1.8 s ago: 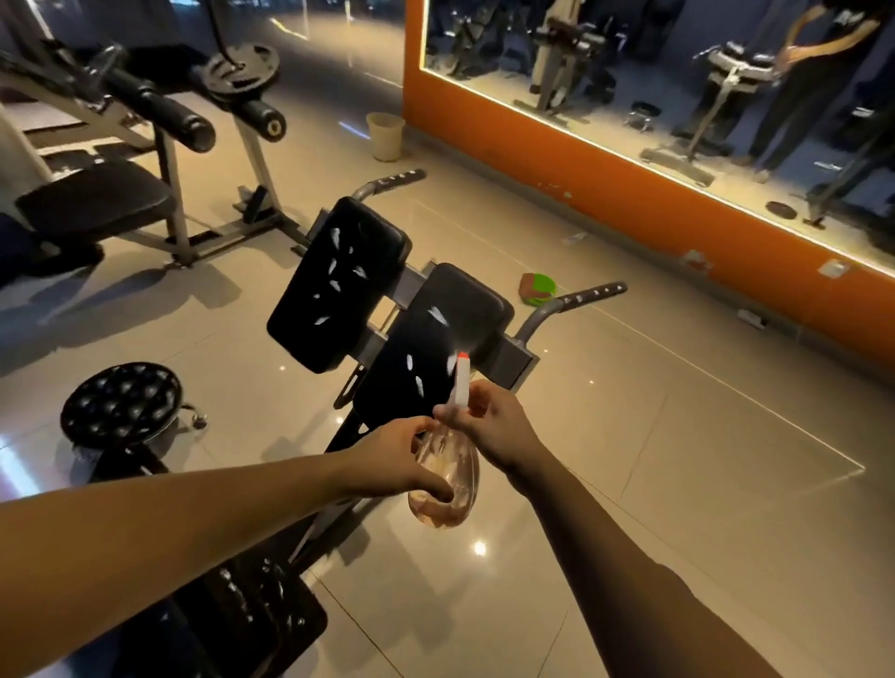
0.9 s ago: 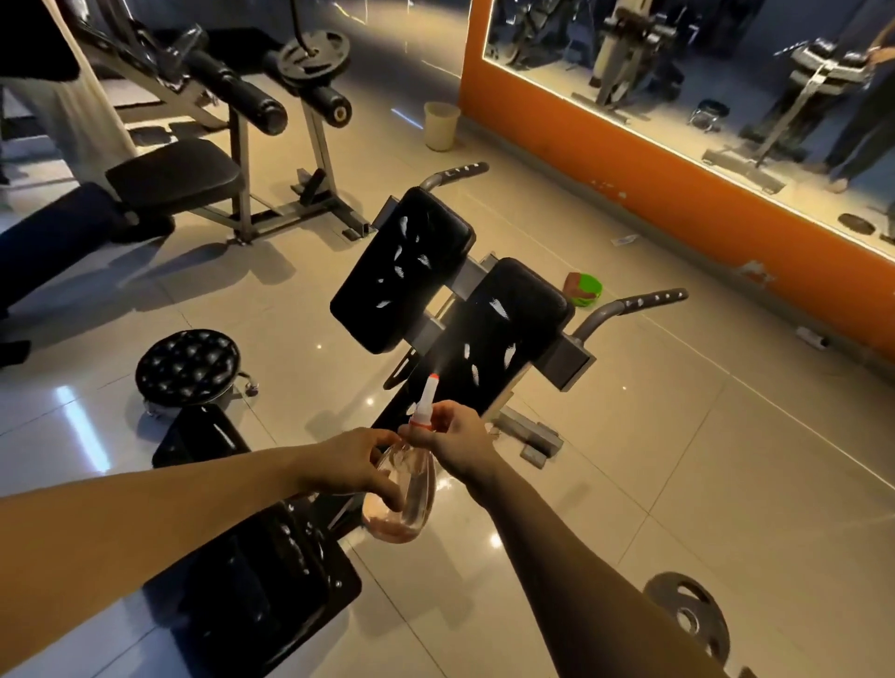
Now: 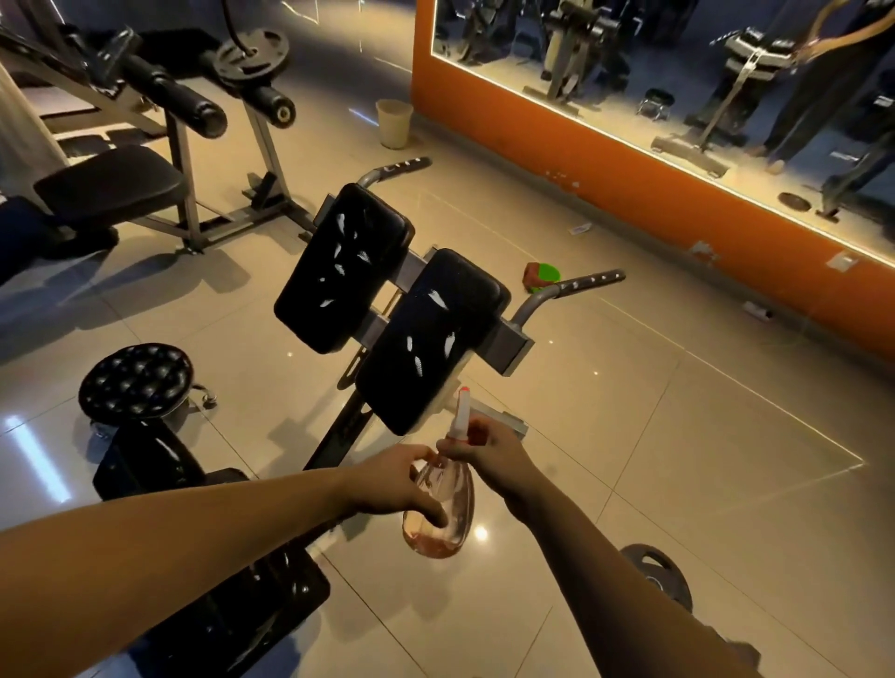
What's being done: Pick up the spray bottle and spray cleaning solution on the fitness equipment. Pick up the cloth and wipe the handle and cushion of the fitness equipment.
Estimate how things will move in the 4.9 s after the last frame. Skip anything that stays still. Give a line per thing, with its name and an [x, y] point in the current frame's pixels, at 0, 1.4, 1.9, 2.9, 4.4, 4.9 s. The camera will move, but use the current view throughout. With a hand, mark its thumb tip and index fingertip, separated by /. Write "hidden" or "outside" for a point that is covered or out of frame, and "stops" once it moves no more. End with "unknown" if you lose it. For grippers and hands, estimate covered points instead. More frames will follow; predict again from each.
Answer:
clear pink spray bottle: [442, 493] [748, 171] [725, 146] [592, 256] [572, 292] [572, 292]
left hand: [441, 522]/[443, 468] [745, 197]/[729, 175] [731, 153]/[705, 148] [583, 260]/[576, 257] [538, 279]/[533, 280] [545, 261]/[546, 260]
right hand: [440, 445]/[446, 438] [774, 128]/[770, 144] [742, 105]/[741, 118] [591, 241]/[593, 244] [572, 272]/[566, 271] [568, 263]/[566, 262]

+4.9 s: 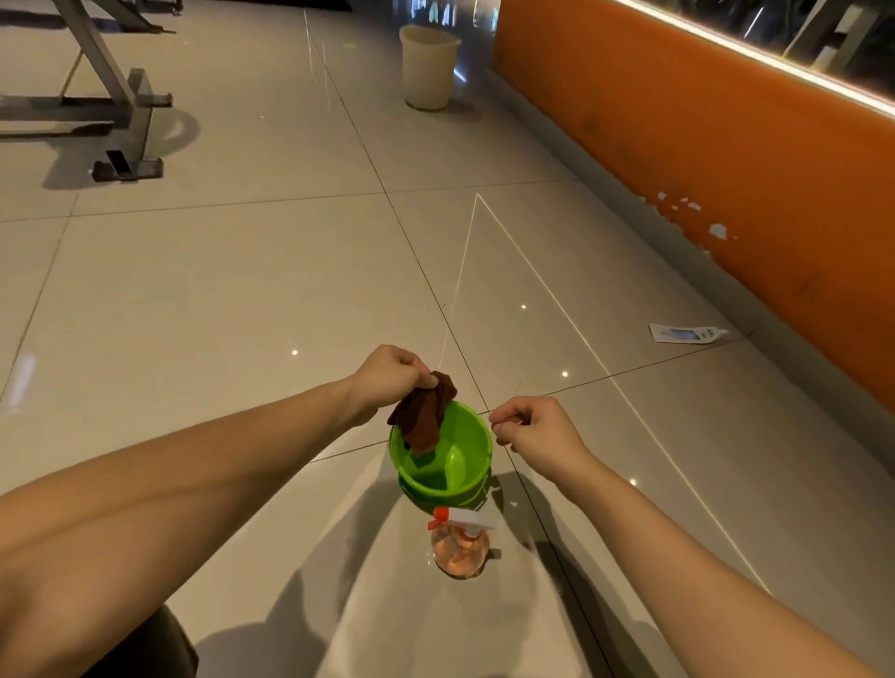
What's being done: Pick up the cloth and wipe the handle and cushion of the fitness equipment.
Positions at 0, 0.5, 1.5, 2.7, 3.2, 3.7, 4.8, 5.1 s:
reddish-brown cloth: [422, 411] [457, 369] [655, 172] hidden hidden hidden hidden hidden
left hand: [429, 384]/[430, 386] [451, 335]/[452, 326] [626, 47]/[581, 26] unknown
right hand: [500, 428]/[489, 424] [498, 357]/[481, 361] [746, 41]/[704, 3] unknown

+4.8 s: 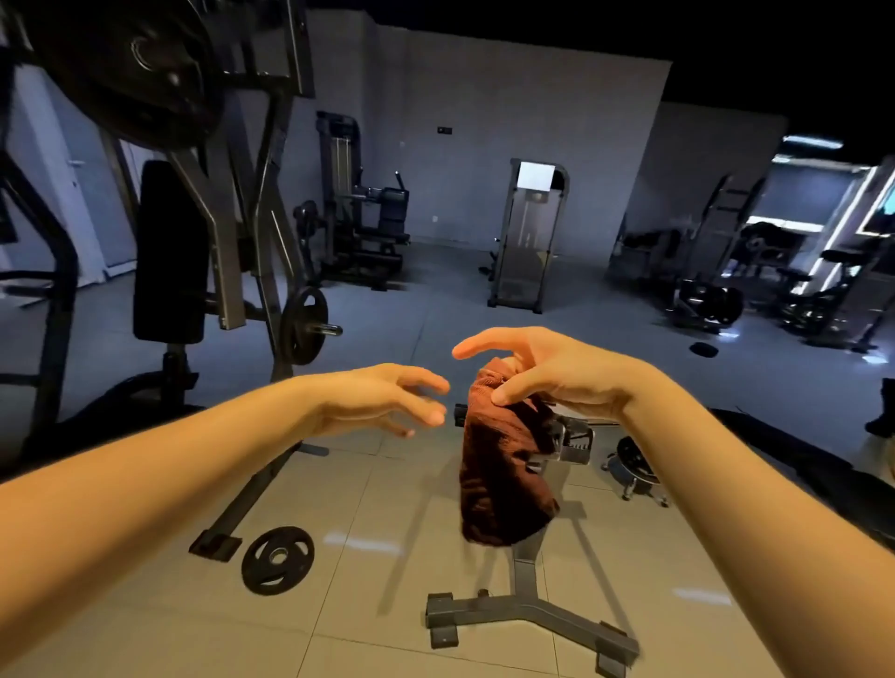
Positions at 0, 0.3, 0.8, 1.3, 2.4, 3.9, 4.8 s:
reddish-brown cloth: [503, 454] [439, 403] [426, 301] [469, 254] [484, 166] [505, 244] [530, 272]
left hand: [446, 421]/[452, 394] [426, 359]/[449, 354] [416, 242]/[427, 248] [443, 236]/[443, 222] [462, 133]/[440, 151] [510, 215]/[504, 222] [521, 243]/[524, 243]
right hand: [495, 399]/[459, 360] [468, 343]/[445, 325] [457, 294]/[451, 289] [509, 242]/[497, 231] [532, 149]/[522, 144] [532, 230]/[519, 225] [547, 264]/[543, 269]

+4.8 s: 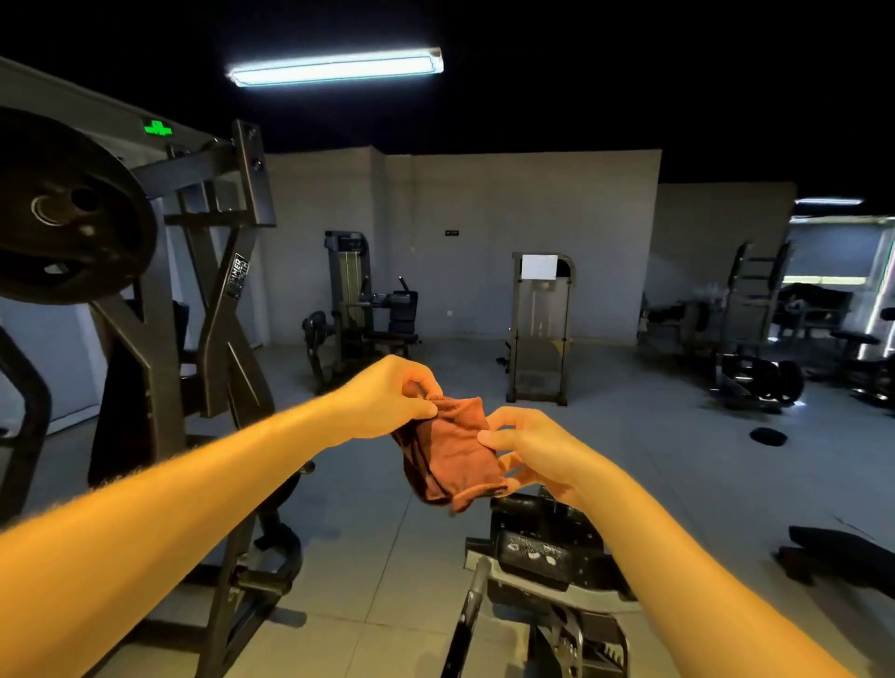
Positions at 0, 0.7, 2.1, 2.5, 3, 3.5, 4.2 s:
reddish-brown cloth: [452, 450] [433, 517] [446, 623] outside outside outside outside
left hand: [433, 406]/[437, 408] [441, 509]/[427, 510] [450, 628]/[453, 635] outside outside outside outside
right hand: [479, 435]/[476, 440] [463, 486]/[453, 482] outside outside outside outside outside

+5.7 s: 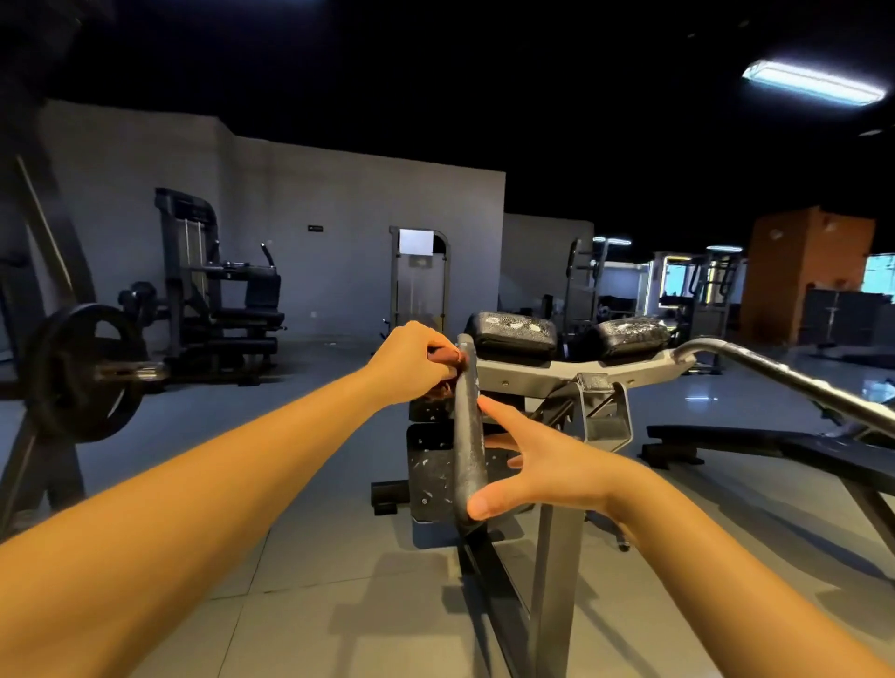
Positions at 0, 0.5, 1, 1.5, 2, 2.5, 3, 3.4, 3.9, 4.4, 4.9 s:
reddish-brown cloth: [443, 365] [446, 354] [450, 349] [438, 376] [444, 379] [455, 349] [457, 348] [445, 429] [438, 479] [447, 478] [449, 478]
left hand: [448, 370]/[455, 373] [447, 358]/[455, 363] [454, 351]/[460, 353] [451, 368]/[456, 364] [459, 375]/[460, 376] [460, 346]/[461, 348] [459, 353]/[460, 355] [460, 419]/[472, 415] [448, 467]/[460, 464] [463, 464]/[469, 455] [466, 460]/[473, 456]
right hand: [469, 506]/[468, 392] [468, 447]/[467, 391] [466, 453]/[467, 398] [464, 454]/[468, 393] [464, 454]/[469, 393] [465, 453]/[468, 391] [468, 455]/[475, 400] [465, 475]/[463, 397] [478, 527]/[465, 406] [483, 518]/[472, 400] [481, 512]/[477, 398]

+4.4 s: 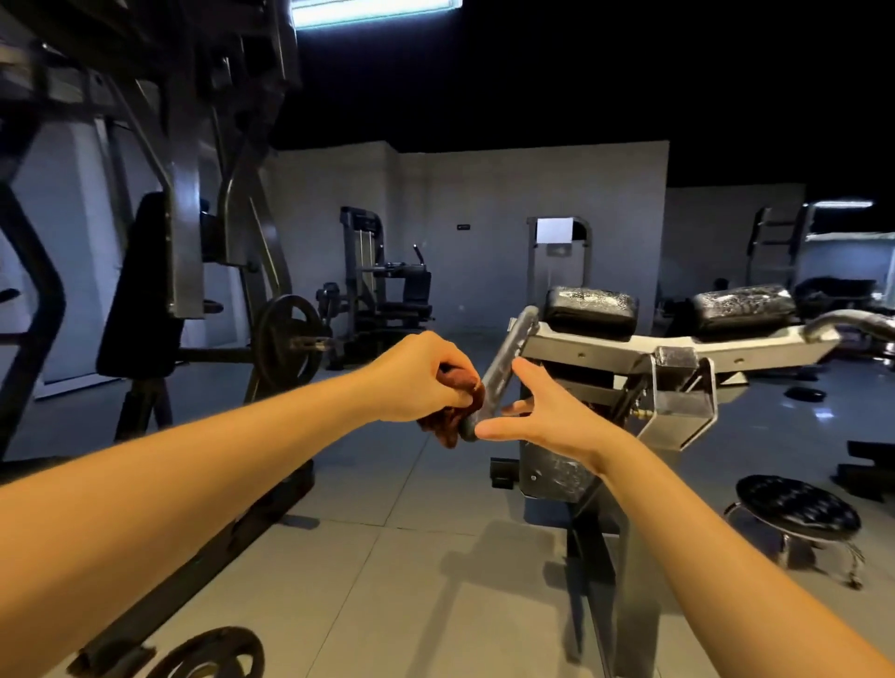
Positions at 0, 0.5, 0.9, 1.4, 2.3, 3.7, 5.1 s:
reddish-brown cloth: [454, 403] [454, 401] [447, 401] [493, 337] [481, 353] [450, 382] [474, 373]
left hand: [467, 393]/[475, 388] [469, 390]/[475, 388] [462, 396]/[470, 394] [496, 331]/[499, 337] [495, 346]/[492, 351] [473, 381]/[482, 379] [487, 366]/[490, 368]
right hand: [474, 432]/[499, 353] [475, 429]/[505, 352] [481, 406]/[508, 349] [476, 410]/[483, 351] [458, 398]/[467, 357] [459, 402]/[460, 364] [466, 404]/[477, 365]

